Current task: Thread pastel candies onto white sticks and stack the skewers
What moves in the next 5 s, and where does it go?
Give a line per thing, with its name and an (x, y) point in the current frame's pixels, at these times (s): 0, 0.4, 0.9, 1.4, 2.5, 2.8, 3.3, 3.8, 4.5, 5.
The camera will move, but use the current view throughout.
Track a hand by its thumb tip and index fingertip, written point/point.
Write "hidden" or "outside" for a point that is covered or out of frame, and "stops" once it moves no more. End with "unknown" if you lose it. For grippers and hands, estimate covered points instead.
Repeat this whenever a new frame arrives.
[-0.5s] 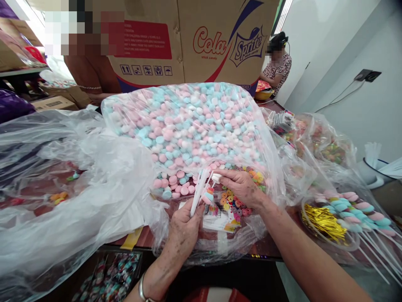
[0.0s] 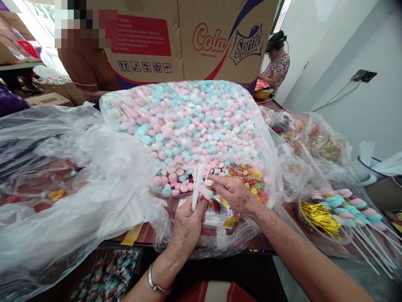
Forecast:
bundle of white sticks: (197, 187) (191, 185) (193, 187) (193, 187) (210, 193) (201, 191) (171, 185) (174, 187) (178, 188) (183, 189)
pastel candy skewer: (207, 193) (205, 186) (206, 187) (206, 187) (219, 195) (212, 196) (190, 183) (193, 185) (196, 185) (200, 187)
left hand: (206, 200)/(206, 209) (201, 197)/(201, 205) (202, 199)/(202, 203) (203, 200)/(204, 202) (214, 204)/(214, 215) (209, 202)/(211, 208) (188, 194)/(187, 197) (188, 197)/(187, 206) (191, 198)/(190, 211) (197, 199)/(196, 209)
right hand: (213, 185)/(203, 179) (225, 181)/(221, 182) (222, 186)/(221, 191) (228, 198)/(223, 202) (235, 182)/(226, 178) (227, 190)/(216, 184) (201, 189)/(200, 186) (215, 185)/(210, 187) (223, 173)/(221, 175) (220, 175)/(215, 173)

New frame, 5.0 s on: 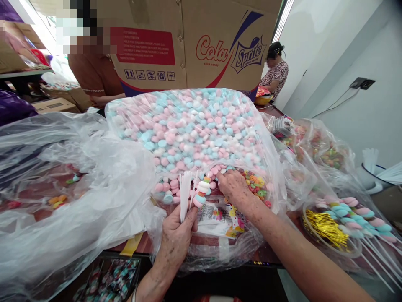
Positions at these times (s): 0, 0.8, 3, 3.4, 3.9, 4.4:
bundle of white sticks: (185, 196) (199, 199) (191, 189) (184, 192) stops
pastel candy skewer: (202, 194) (211, 198) hidden (361, 208) stops
left hand: (199, 207)/(198, 217) (204, 211)/(207, 216) (211, 199)/(207, 209) (202, 201)/(200, 211) (203, 203)/(202, 216) (202, 202)/(201, 208)

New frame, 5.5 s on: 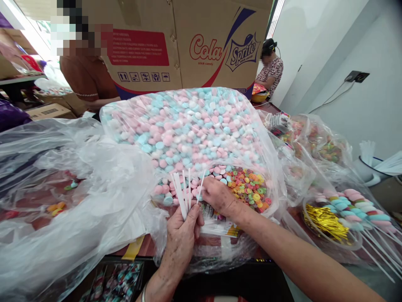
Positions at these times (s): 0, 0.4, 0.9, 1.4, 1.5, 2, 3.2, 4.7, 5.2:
bundle of white sticks: (182, 195) (196, 196) (196, 195) (196, 197) (196, 197) (194, 195) hidden (201, 199) (201, 198)
pastel candy skewer: (200, 188) (210, 193) (209, 194) (209, 194) (209, 195) (205, 197) hidden (211, 199) (211, 199)
left hand: (199, 204)/(199, 211) (202, 209)/(204, 214) (203, 209)/(204, 213) (207, 209)/(206, 211) (207, 209)/(207, 211) (203, 208)/(204, 207) unknown
right hand: (203, 190)/(199, 190) (219, 176)/(216, 171) (217, 178)/(212, 171) (218, 183)/(209, 177) (217, 185)/(208, 179) (224, 183)/(216, 179) (220, 181)/(214, 178) (221, 177)/(224, 172) (219, 178)/(221, 172)

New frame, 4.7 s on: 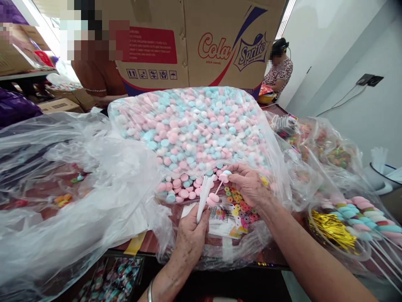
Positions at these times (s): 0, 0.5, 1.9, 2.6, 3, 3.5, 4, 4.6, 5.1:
bundle of white sticks: (203, 198) (204, 197) (203, 196) (204, 199) (196, 196) (195, 195) (197, 196) (208, 201) (199, 198)
left hand: (209, 210)/(212, 208) (208, 211)/(211, 212) (208, 210)/(209, 205) (208, 211)/(209, 208) (206, 207)/(206, 208) (205, 207)/(206, 210) (206, 208)/(207, 209) (211, 212)/(215, 216) (207, 210)/(209, 209)
right hand: (225, 177)/(228, 172) (223, 178)/(224, 172) (214, 195)/(208, 186) (236, 169)/(234, 163) (224, 188)/(217, 193) (231, 194)/(225, 193) (226, 192)/(223, 196) (230, 181)/(229, 178) (221, 187)/(214, 179)

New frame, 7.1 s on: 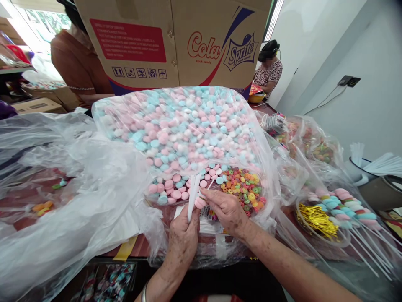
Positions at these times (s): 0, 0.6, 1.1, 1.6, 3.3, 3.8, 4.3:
bundle of white sticks: (193, 196) (193, 197) (198, 199) (200, 199) (193, 200) (177, 199) hidden
pastel candy skewer: (202, 198) (203, 195) (207, 197) (208, 198) (205, 196) (192, 193) hidden
left hand: (199, 207)/(200, 203) (200, 207)/(201, 208) (202, 208)/(206, 210) (203, 209)/(206, 215) (201, 209)/(202, 218) (191, 206)/(193, 214) unknown
right hand: (208, 201)/(195, 190) (223, 189)/(220, 188) (220, 178)/(217, 177) (218, 183)/(211, 179) (218, 182)/(209, 177) (221, 182)/(215, 180) (214, 179)/(209, 176)

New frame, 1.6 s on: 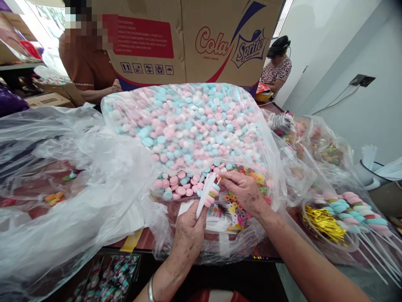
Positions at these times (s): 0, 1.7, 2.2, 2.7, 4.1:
bundle of white sticks: (205, 195) (198, 196) (182, 195) hidden (190, 195)
pastel candy skewer: (212, 195) (209, 193) (197, 189) hidden (203, 190)
left hand: (207, 205)/(210, 211) (205, 206)/(206, 215) (196, 203)/(197, 210) unknown
right hand: (223, 181)/(216, 176) (224, 180)/(214, 174) (226, 180)/(220, 178) (218, 177)/(213, 174) (214, 191)/(209, 187)

